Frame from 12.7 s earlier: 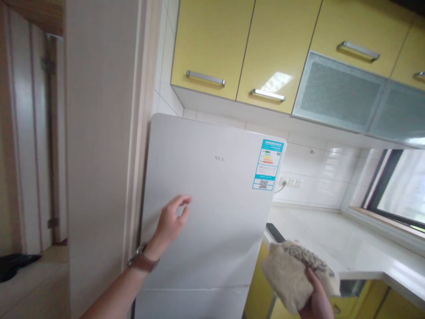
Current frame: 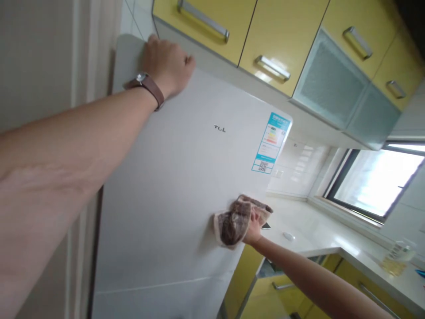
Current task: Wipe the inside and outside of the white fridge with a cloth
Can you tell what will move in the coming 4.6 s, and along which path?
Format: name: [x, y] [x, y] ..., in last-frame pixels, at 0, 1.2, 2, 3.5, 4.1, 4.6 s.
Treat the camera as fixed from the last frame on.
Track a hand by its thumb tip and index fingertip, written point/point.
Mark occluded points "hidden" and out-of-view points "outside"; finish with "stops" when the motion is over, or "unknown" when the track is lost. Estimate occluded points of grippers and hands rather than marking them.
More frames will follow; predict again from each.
beige and brown cloth: [240, 220] [267, 112] stops
left hand: [194, 56]/[183, 64] [194, 57]/[189, 72] [200, 53]/[191, 72] [193, 55]/[187, 69] [197, 53]/[194, 66] [202, 50]/[198, 64]
right hand: [236, 232]/[229, 220] [262, 108]/[264, 101] [262, 109]/[264, 102] [265, 108]/[266, 100] [267, 109]/[267, 100] [268, 110]/[268, 103]

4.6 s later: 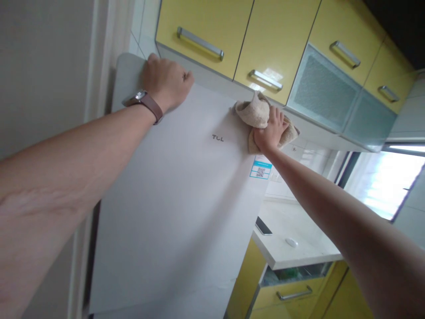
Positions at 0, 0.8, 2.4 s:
beige and brown cloth: [263, 121] [260, 127] [237, 228]
left hand: [194, 70]/[192, 81] [189, 74]/[181, 83] [186, 79]/[177, 79]
right hand: [261, 120]/[261, 113] [255, 127]/[257, 118] [233, 236]/[231, 220]

